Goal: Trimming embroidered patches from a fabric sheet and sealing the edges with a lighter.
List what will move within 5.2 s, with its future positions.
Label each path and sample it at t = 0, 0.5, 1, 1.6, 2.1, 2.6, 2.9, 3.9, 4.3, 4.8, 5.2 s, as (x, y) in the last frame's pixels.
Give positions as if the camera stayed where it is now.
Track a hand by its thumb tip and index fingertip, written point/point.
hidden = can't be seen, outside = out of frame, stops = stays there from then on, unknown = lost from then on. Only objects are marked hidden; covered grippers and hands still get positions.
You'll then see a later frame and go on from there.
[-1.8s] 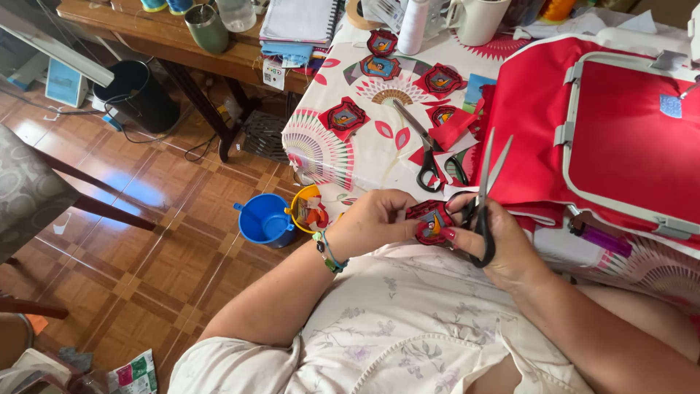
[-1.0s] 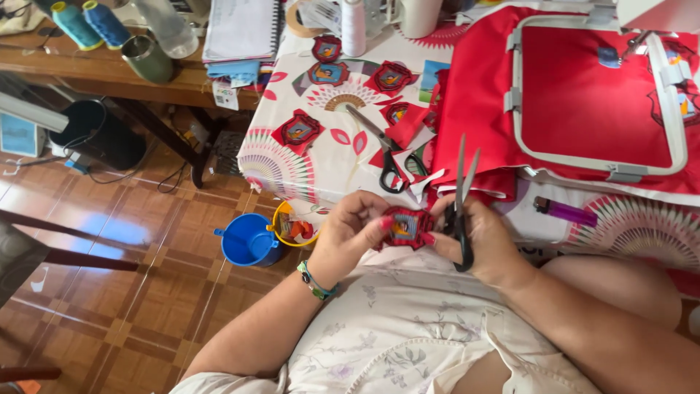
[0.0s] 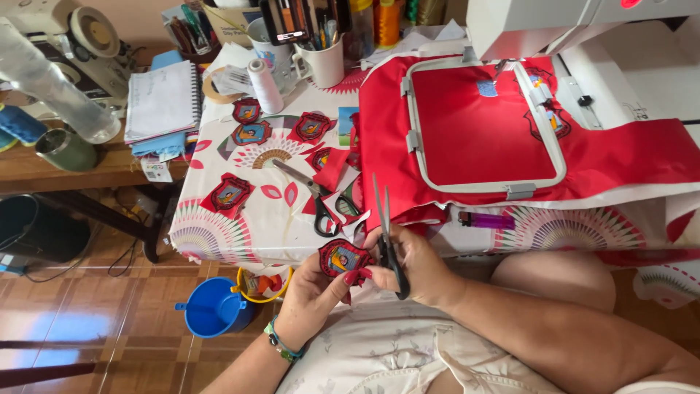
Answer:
black-handled scissors: (387, 241) (385, 245) (386, 242) (359, 257) (360, 259) (355, 261) (354, 258) (354, 266) stops
red embroidered shield patch: (345, 260) (342, 264) (329, 251) (313, 225) (307, 230) (311, 228) (316, 231) (319, 236) (317, 240) stops
left hand: (349, 275)/(347, 266) (349, 279)/(348, 266) (333, 266)/(334, 250) (315, 236)/(313, 239) (317, 239)/(313, 240) (323, 236)/(322, 234) (330, 242)/(328, 239) (333, 251)/(328, 242) (337, 254)/(332, 245) (339, 253)/(332, 240) (335, 257)/(326, 238)
right hand: (363, 274)/(368, 247) (362, 280)/(366, 253) (362, 276)/(365, 253) (362, 289)/(352, 276) (362, 289)/(352, 277) (359, 292)/(348, 275) (355, 288)/(347, 278) (361, 298)/(352, 289) stops

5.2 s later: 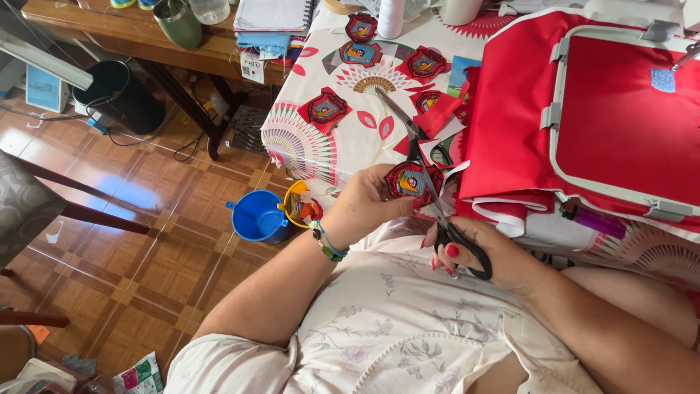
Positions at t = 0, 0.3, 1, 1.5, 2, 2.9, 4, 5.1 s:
red embroidered shield patch: (412, 183) (414, 183) (413, 193) (412, 194) (418, 198) (421, 207) (429, 214) (431, 212)
left hand: (427, 203)/(421, 181) (419, 187)/(418, 177) (427, 207)/(421, 193) (432, 205)/(427, 193) (438, 208)/(436, 198) (426, 199)/(423, 200) (432, 198)/(436, 197) (442, 200)/(442, 201)
right hand: (442, 252)/(425, 243) (442, 251)/(425, 243) (444, 254)/(426, 240) (443, 251)/(426, 235) (443, 241)/(423, 235) (441, 246)/(424, 241) (442, 237)/(432, 238) (440, 236)/(430, 232)

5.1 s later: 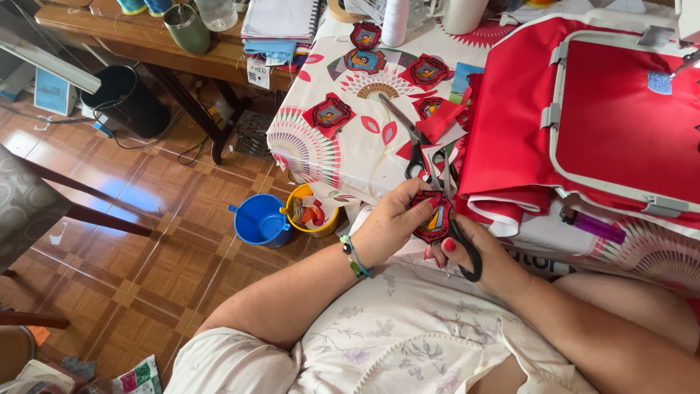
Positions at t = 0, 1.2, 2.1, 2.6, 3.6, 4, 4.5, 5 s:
black-handled scissors: (450, 212) (500, 197) (439, 224) (440, 224) (443, 219) (447, 215) (451, 213) (448, 222)
red embroidered shield patch: (432, 217) (432, 213) (412, 183) (414, 182) (413, 185) (416, 191) (420, 193) (422, 213)
left hand: (443, 204)/(443, 206) (454, 238)/(453, 217) (420, 200)/(421, 197) (422, 200)/(423, 195) (425, 204)/(426, 199) (434, 208)/(433, 200) (426, 192)/(411, 160) (432, 205)/(431, 196)
right hand: (441, 240)/(432, 237) (459, 220)/(474, 198) (430, 251)/(423, 237) (431, 251)/(425, 237) (436, 247)/(428, 246) (437, 238)/(428, 237) (439, 237)/(431, 234) (443, 255)/(429, 245)

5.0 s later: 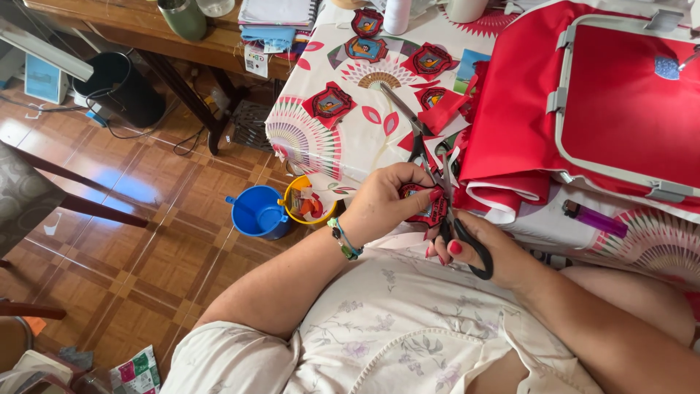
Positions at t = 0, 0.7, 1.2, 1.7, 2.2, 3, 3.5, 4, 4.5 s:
black-handled scissors: (451, 213) (451, 204) (450, 202) (471, 201) (488, 196) (485, 195) (485, 194) (485, 193) (491, 190)
red embroidered shield patch: (424, 205) (438, 207) (437, 206) (426, 209) (431, 231) (428, 231) (428, 229) (431, 231) (433, 224)
left hand: (434, 196)/(433, 188) (441, 193)/(437, 193) (441, 190)/(436, 194) (428, 193)/(426, 189) (430, 220)/(430, 219) (430, 241)/(426, 233) (428, 239)/(424, 232) (432, 247)/(428, 236) (427, 247)/(427, 236)
right hand: (445, 247)/(431, 236) (443, 228)/(431, 234) (442, 226)/(439, 235) (429, 224)/(439, 204) (448, 224)/(458, 202) (446, 221)/(458, 199) (448, 221)/(461, 199) (450, 223)/(463, 201) (452, 216)/(466, 197)

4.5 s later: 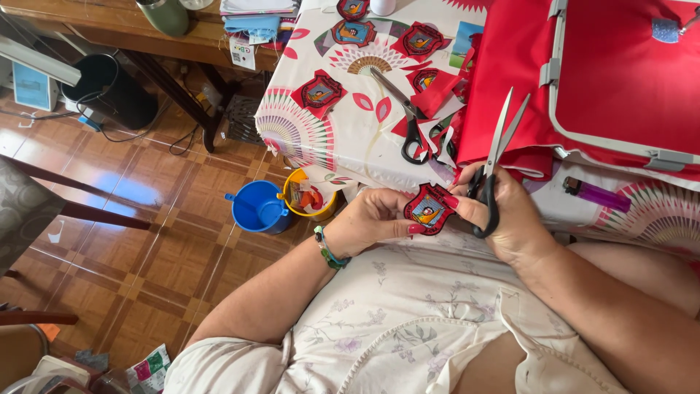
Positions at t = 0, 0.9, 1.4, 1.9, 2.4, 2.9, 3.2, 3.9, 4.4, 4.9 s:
black-handled scissors: (488, 171) (441, 209) (437, 222) (439, 227) (440, 223) (452, 214) (445, 211) stops
red embroidered shield patch: (430, 209) (405, 190) (379, 193) (382, 201) (403, 192) (410, 189) (415, 204) (413, 212) (410, 221) (410, 226)
left hand: (424, 233)/(423, 221) (391, 184)/(396, 189) (372, 182)/(380, 193) (373, 189)/(375, 199) (386, 189)/(386, 188) (394, 187)/(393, 182) (392, 194)/(398, 191) (390, 196)/(402, 193) (389, 196)/(398, 193) (390, 204)/(399, 199)
right hand: (449, 200)/(463, 179) (432, 244)/(426, 229) (450, 250)/(433, 260) (452, 256)/(436, 266) (454, 253)/(437, 258) (434, 250)/(447, 203) (440, 242)/(453, 202) (444, 232)/(458, 199) (463, 231)/(457, 196) (479, 237)/(452, 197)

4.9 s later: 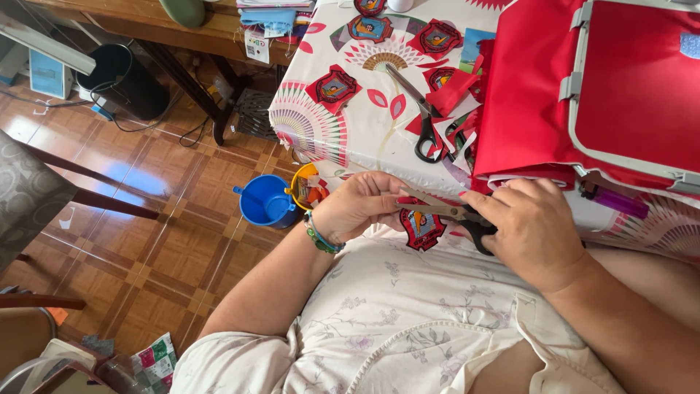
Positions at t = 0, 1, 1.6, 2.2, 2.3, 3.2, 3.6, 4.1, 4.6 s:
black-handled scissors: (456, 212) (453, 219) (452, 219) (452, 219) (451, 219) (481, 189) (488, 184) (493, 186) (484, 187)
red embroidered shield patch: (421, 224) (418, 236) (417, 236) (417, 236) (416, 235) (428, 217) (431, 222) (438, 214) (440, 218)
left hand: (401, 201)/(410, 197) (402, 212)/(410, 186) (402, 210)/(410, 188) (402, 211)/(408, 186) (403, 208)/(407, 186) (406, 206)/(407, 174) (426, 221)/(426, 206) (416, 200)/(412, 212) (446, 221)/(449, 189)
right hand: (491, 238)/(465, 197) (487, 237)/(462, 203) (486, 231)/(462, 202) (487, 234)/(461, 202) (488, 235)/(462, 201) (448, 231)/(453, 200) (457, 218)/(462, 193) (462, 217)/(470, 190) (457, 225)/(461, 196)

